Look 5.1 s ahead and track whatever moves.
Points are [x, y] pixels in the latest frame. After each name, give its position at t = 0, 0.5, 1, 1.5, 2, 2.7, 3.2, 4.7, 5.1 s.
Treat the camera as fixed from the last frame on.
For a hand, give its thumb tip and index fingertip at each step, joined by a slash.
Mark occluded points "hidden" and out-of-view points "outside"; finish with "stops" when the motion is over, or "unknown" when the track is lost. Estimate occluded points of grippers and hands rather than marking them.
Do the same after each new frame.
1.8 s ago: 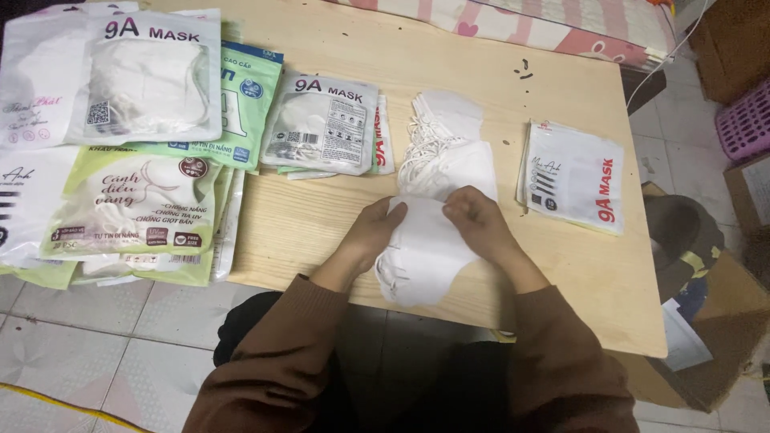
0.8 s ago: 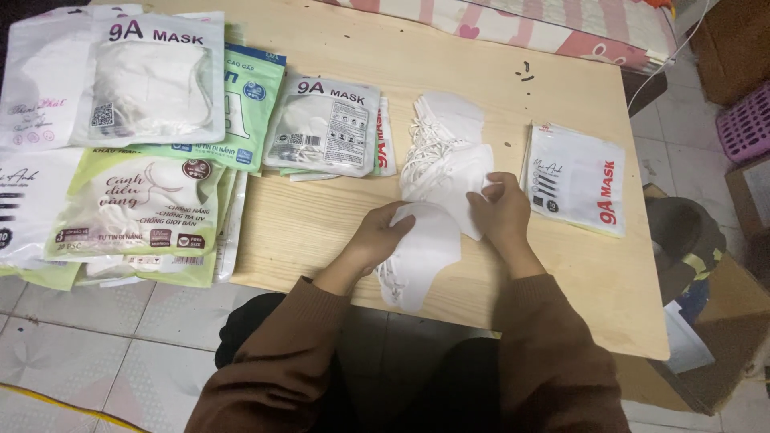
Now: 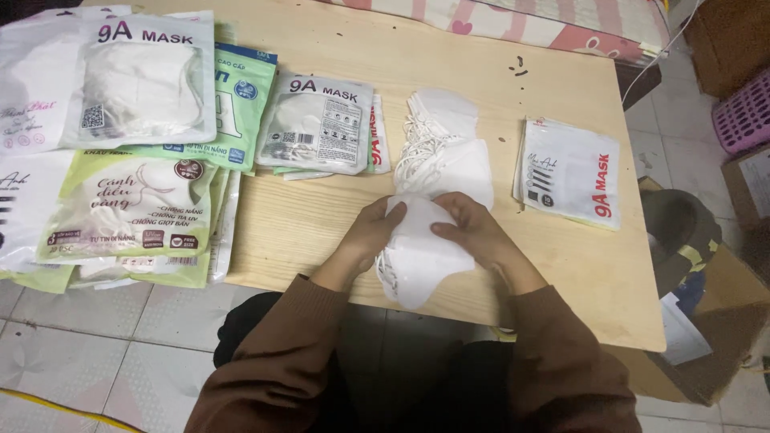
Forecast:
left hand: [401, 205]/[409, 201] [411, 213]/[411, 201] [413, 217]/[416, 203] [413, 218]/[417, 206] [412, 218]/[414, 205] [408, 212]/[413, 202] [411, 215]/[411, 203] stops
right hand: [434, 230]/[437, 202] [428, 219]/[431, 198] [465, 197]/[488, 177] [470, 195]/[486, 186] [476, 189]/[496, 164] [443, 211]/[444, 198] [440, 203]/[440, 196] [456, 213]/[457, 205] [423, 221]/[423, 219]

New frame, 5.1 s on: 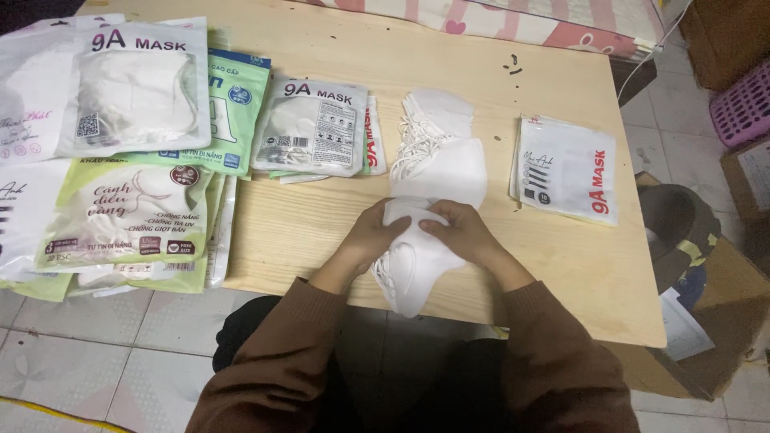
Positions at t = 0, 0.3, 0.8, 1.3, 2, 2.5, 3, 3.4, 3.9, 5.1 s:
stack of white face masks: [415, 257] [416, 256] [414, 257] [411, 250] [413, 254] [406, 254] [405, 246] [411, 242] [407, 241] [415, 242]
single white face mask: hidden hidden hidden hidden hidden [438, 150] [439, 154] [440, 153] [462, 148] hidden
left hand: [411, 215]/[410, 202] [409, 219]/[409, 203] [406, 218]/[403, 204] [396, 205]/[395, 197] [413, 220]/[412, 202] [406, 219]/[409, 202] [405, 216]/[405, 194] [413, 215]/[412, 190] [411, 210]/[407, 189] [405, 201]/[404, 179]
right hand: [420, 220]/[420, 218] [464, 184]/[477, 172] [470, 181]/[476, 174] [447, 210]/[452, 188] [451, 210]/[451, 194] [439, 180]/[441, 167] [457, 166]/[476, 146] [464, 164]/[484, 141] [502, 144]/[504, 142] [436, 235]/[426, 214]

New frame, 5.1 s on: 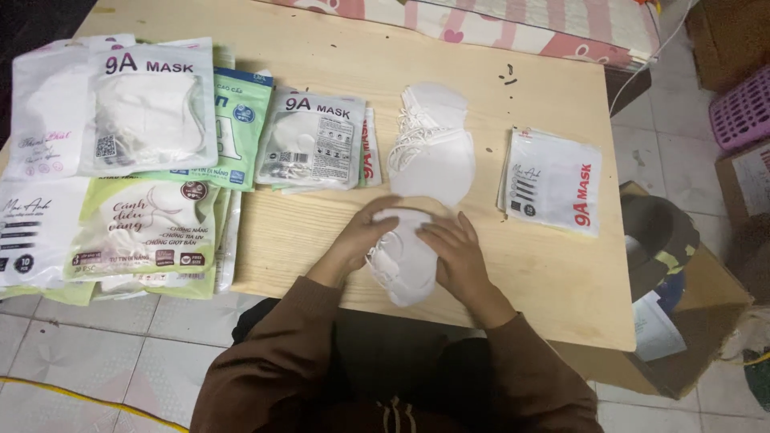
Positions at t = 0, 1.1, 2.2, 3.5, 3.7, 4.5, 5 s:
stack of white face masks: [405, 255] [428, 244] [435, 254] [428, 226] [439, 204] [396, 244] [395, 245]
left hand: [396, 217]/[397, 196] [402, 226]/[399, 194] [385, 217]/[392, 192] [410, 227]/[397, 194] [404, 216]/[382, 183] [380, 198]/[400, 207] [393, 193]/[427, 222]
right hand: [424, 249]/[416, 230] [425, 250]/[437, 220] [464, 221]/[451, 224] [439, 231]/[452, 213] [440, 220]/[457, 210] [420, 239]/[411, 228] [416, 242]/[411, 226]

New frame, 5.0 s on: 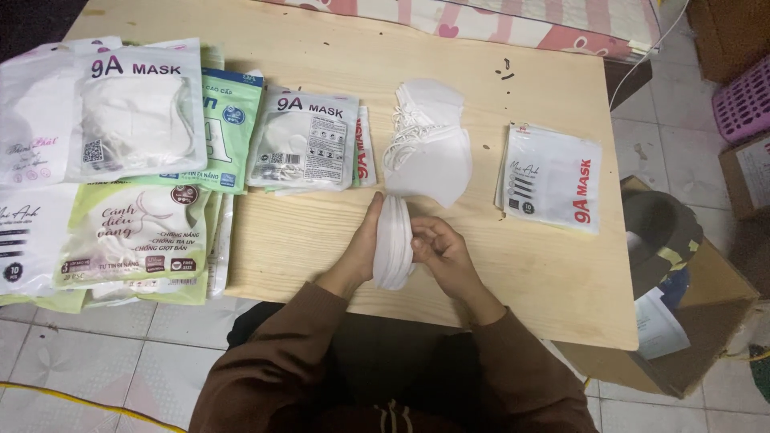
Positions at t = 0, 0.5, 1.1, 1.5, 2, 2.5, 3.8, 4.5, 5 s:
left hand: [391, 191]/[426, 220] [386, 193]/[411, 211] stops
right hand: [415, 240]/[410, 223] [417, 240]/[412, 215] [417, 237]/[411, 215] [422, 235]/[413, 213] [413, 244]/[409, 225] [416, 241]/[406, 221] [415, 245]/[416, 210] [407, 256]/[409, 222] [413, 246]/[404, 229]

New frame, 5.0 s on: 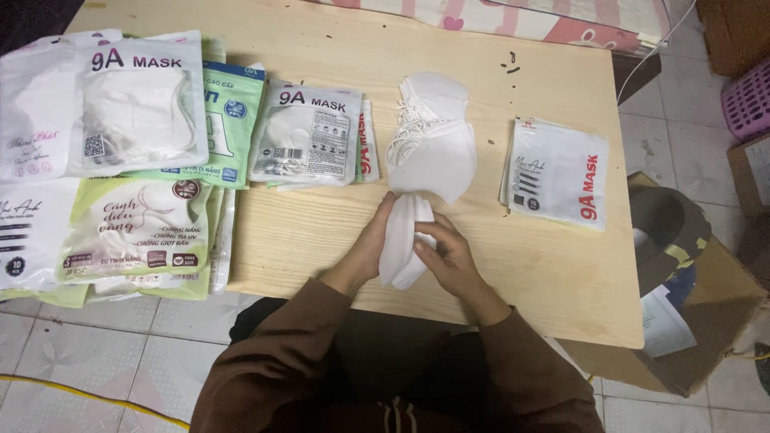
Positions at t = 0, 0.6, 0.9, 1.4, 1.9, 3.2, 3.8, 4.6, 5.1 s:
stack of white face masks: [404, 242] [405, 242] [405, 241] [405, 242] [407, 242] [432, 217] [474, 221] [456, 247] [425, 280]
white mask bag with red 9A MASK lettering: [558, 174] [558, 174] [558, 174] [558, 174] [558, 174] [558, 174] [558, 174] [565, 178] [577, 178]
left hand: [393, 191]/[417, 204] [395, 186]/[418, 202] [397, 190]/[424, 205] [396, 189]/[422, 204] [398, 187]/[422, 204] [425, 226]/[428, 213] [421, 208]/[432, 203] [509, 207]/[509, 208] [494, 196]/[504, 186]
right hand: [417, 243]/[407, 225] [424, 239]/[425, 205] [411, 247]/[413, 217] [423, 238]/[413, 218] [418, 242]/[422, 210] [460, 229]/[469, 208] [497, 244]/[492, 229] [483, 262]/[481, 245] [461, 286]/[460, 275]

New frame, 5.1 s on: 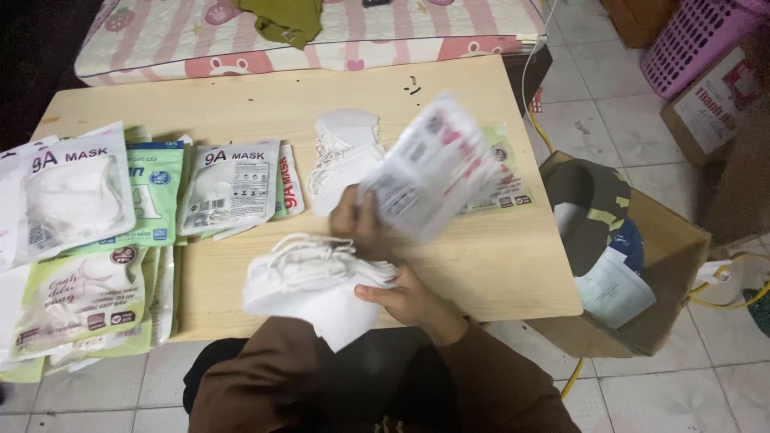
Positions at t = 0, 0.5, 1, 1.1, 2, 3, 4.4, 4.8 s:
stack of white face masks: [318, 289] [336, 260] [365, 232] [366, 233] [390, 216] [355, 340] [359, 269] [358, 285]
white mask bag with red 9A MASK lettering: [431, 168] [294, 282] [300, 268] [301, 269] [299, 276] [286, 281] [281, 273] [290, 277]
left hand: [381, 202]/[387, 191] [254, 290]/[212, 266] [361, 296]/[337, 268] [357, 292]/[338, 273] [369, 294]/[342, 262] [328, 289]/[338, 270] [314, 280]/[300, 249] [327, 285]/[309, 251]
right hand: [355, 287]/[351, 277] [357, 266]/[355, 244] [385, 243]/[385, 227] [386, 242]/[385, 226] [407, 229]/[411, 213] [366, 321]/[331, 293] [374, 265]/[374, 239] [366, 277]/[365, 251]

